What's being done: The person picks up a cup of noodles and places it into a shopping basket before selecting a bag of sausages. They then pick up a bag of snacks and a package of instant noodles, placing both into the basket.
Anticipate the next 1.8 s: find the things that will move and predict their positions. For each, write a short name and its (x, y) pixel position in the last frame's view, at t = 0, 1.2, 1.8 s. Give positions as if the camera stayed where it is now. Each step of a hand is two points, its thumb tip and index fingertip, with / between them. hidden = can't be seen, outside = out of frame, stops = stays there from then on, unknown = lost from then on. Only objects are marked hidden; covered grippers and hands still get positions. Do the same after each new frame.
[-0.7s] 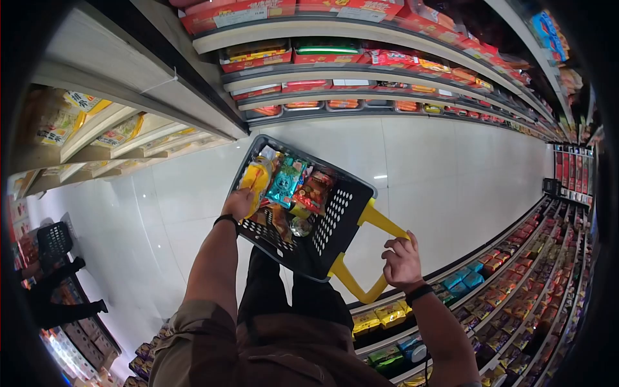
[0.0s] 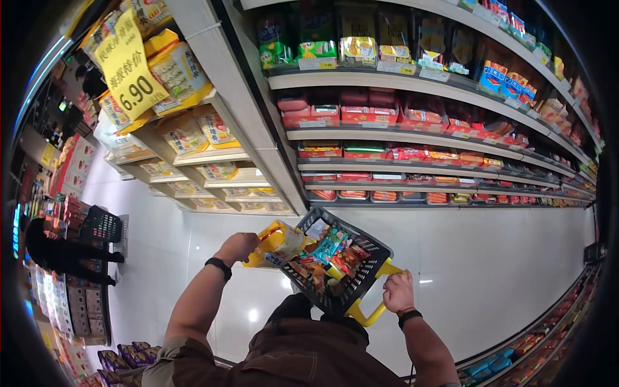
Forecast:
yellow package of instant noodles: (279, 245) (227, 174) (232, 170)
black shopping basket with yellow handle: (336, 261) (322, 256) (321, 254)
left hand: (257, 243)/(255, 247) (215, 173)/(217, 172) (218, 166)/(219, 164)
right hand: (387, 290)/(387, 289) (382, 301)/(380, 304) (377, 306)/(380, 308)

